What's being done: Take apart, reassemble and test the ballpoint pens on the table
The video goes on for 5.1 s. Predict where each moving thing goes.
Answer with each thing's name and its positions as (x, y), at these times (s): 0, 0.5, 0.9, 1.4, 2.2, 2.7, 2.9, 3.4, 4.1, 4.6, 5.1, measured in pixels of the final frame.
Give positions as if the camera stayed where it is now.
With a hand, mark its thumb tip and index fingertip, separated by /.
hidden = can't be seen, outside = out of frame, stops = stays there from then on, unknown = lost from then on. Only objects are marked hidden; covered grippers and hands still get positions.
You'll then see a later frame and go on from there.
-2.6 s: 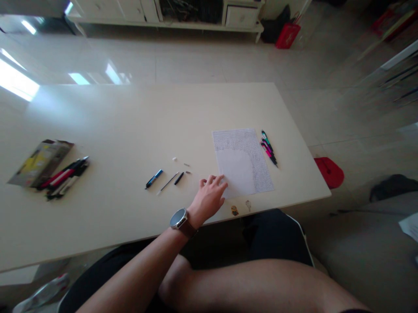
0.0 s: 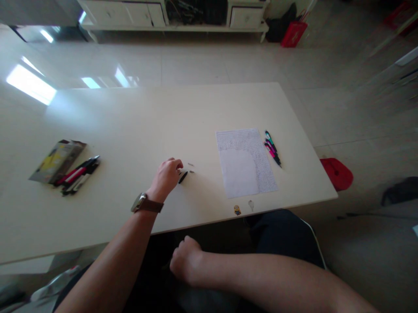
blue ballpoint pen barrel: hidden hidden hidden hidden hidden hidden hidden hidden hidden (162, 173) (184, 165)
thin ink refill: (175, 177) (175, 177) (175, 177) (178, 177) (168, 174) (158, 171) (171, 163) (174, 165) (185, 166) (187, 168) (199, 162)
left hand: (179, 170)/(184, 170) (175, 168)/(182, 166) (175, 173)/(179, 171) (174, 178)/(179, 174) (181, 171)/(180, 163) (183, 169)/(180, 160) (186, 172)/(182, 158) (189, 172)/(185, 159) (181, 171)/(180, 156) (166, 173)/(165, 172) (186, 166)/(188, 167)
right hand: (181, 272)/(183, 272) (181, 269)/(183, 272) (180, 268)/(183, 271) (181, 269)/(183, 273) (172, 198)/(176, 197) (183, 173)/(188, 171) (191, 163)/(194, 164) (191, 162)/(195, 163) (197, 161)/(202, 162) (197, 162)/(202, 163) (203, 158)/(206, 159)

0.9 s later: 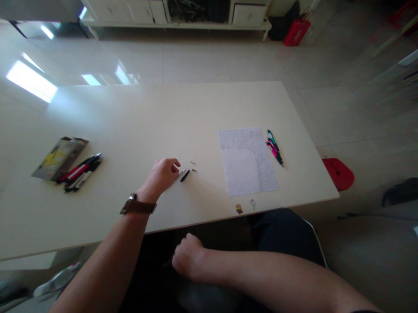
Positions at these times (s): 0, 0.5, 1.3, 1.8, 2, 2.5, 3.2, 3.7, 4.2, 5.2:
blue ballpoint pen barrel: hidden hidden hidden hidden hidden hidden hidden (164, 171) (186, 163) (188, 165)
thin ink refill: (182, 173) (181, 175) (183, 167) (190, 162) (203, 156) (203, 158) (206, 160) (206, 160) (213, 156) (202, 161)
left hand: (177, 171)/(181, 170) (176, 176)/(181, 173) (184, 169)/(183, 162) (185, 167)/(182, 158) (189, 170)/(184, 156) (192, 170)/(188, 157) (183, 169)/(182, 154) (168, 171)/(166, 170) (189, 165)/(190, 165) (192, 165)/(198, 164)
right hand: (182, 265)/(184, 268) (183, 266)/(184, 270) (175, 196)/(179, 194) (186, 171)/(190, 169) (194, 161)/(197, 162) (194, 160)/(197, 161) (200, 159)/(204, 160) (199, 160)/(204, 162) (205, 157)/(209, 158) (207, 156)/(202, 158)

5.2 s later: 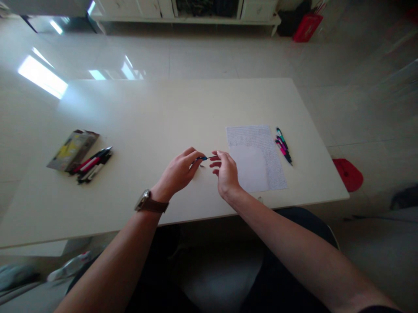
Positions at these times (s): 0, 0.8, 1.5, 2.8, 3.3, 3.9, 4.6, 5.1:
blue ballpoint pen barrel: (199, 160) (197, 163) (199, 158) (181, 160) (175, 149) (177, 153) (178, 156) hidden
thin ink refill: (212, 156) (212, 157) (212, 156) (192, 152) (179, 143) (190, 148) (183, 150) (192, 156)
black pen grip section: (193, 171) (193, 171) (193, 171) (192, 173) (189, 174) (213, 148) (210, 155) (212, 148)
left hand: (202, 160)/(207, 160) (205, 164)/(205, 162) (204, 158)/(207, 155) (185, 160)/(186, 158) (178, 151)/(182, 156) (188, 153)/(189, 163) (181, 157)/(184, 159) (188, 159)/(191, 165)
right hand: (218, 152)/(212, 154) (214, 152)/(206, 153) (214, 151)/(205, 155) (191, 178)/(190, 170) (189, 177)/(186, 178) (213, 149)/(218, 146) (203, 159)/(205, 157) (205, 151)/(208, 152)

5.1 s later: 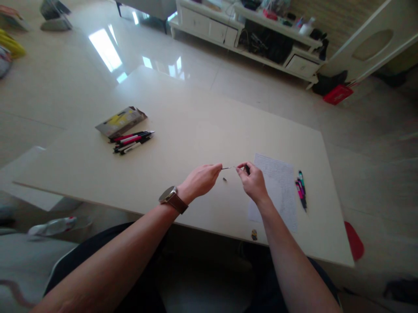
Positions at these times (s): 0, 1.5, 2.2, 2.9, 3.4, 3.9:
black pen grip section: (247, 169) (242, 168) (230, 176) (232, 177) stops
right hand: (237, 168)/(237, 170) (249, 166)/(242, 166) (232, 175)/(234, 175) (232, 175)/(234, 178) (233, 175)/(233, 183) (238, 170)/(236, 184)

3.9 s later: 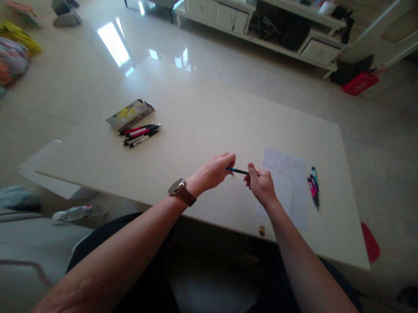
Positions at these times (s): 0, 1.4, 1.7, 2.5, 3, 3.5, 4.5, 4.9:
blue ballpoint pen barrel: (231, 170) (235, 169) (236, 170) (236, 172) (236, 172) (229, 169) (278, 211) (287, 216)
black pen grip section: (242, 172) (240, 169) (241, 170) (242, 174) (242, 173) (240, 173) (271, 198) (273, 206)
scribbled sheet of paper: (283, 187) (283, 187) (283, 187) (283, 187) (283, 187) (283, 187) (273, 201) (270, 225)
left hand: (231, 170)/(231, 169) (235, 169)/(232, 175) (236, 171)/(233, 176) (237, 173)/(234, 177) (238, 174)/(237, 178) (232, 171)/(229, 171) (240, 188)/(246, 177) (245, 204)/(257, 189)
right hand: (248, 164)/(245, 179) (249, 169)/(250, 169) (246, 172)/(246, 171) (250, 167)/(249, 181) (246, 170)/(249, 183) (243, 172)/(241, 177) (268, 195)/(266, 194) (265, 203)/(264, 202)

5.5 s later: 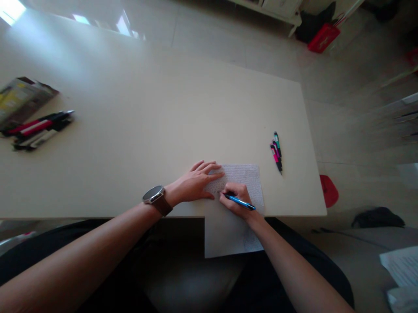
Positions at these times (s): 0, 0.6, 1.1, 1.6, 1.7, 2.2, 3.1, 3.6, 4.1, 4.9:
blue ballpoint pen barrel: (242, 203) (243, 200) (259, 173) (275, 171) (278, 166) (280, 162) (274, 163) (271, 157) stops
black pen grip section: (229, 197) (230, 195) (250, 181) (254, 181) (254, 180) (253, 177) hidden hidden (275, 169) (275, 169)
scribbled sheet of paper: (233, 207) (233, 207) (230, 186) (229, 177) (229, 177) (229, 172) (233, 168) (236, 167) (242, 164) (239, 163)
left hand: (213, 195)/(225, 176) (213, 196)/(225, 176) (211, 175)/(217, 161) (214, 196)/(219, 189) (212, 195)/(219, 187) (207, 187)/(216, 178) (207, 189)/(220, 177) (211, 191)/(223, 176) (214, 191)/(224, 174) (79, 150)/(58, 135)
right hand: (222, 195)/(227, 200) (223, 194)/(228, 199) (267, 164)/(247, 180) (285, 154)/(274, 178) (287, 151)/(276, 175) (292, 143)/(278, 166) (274, 170)/(268, 161) (256, 171)/(258, 161) (244, 174)/(244, 162) (186, 178)/(184, 167)

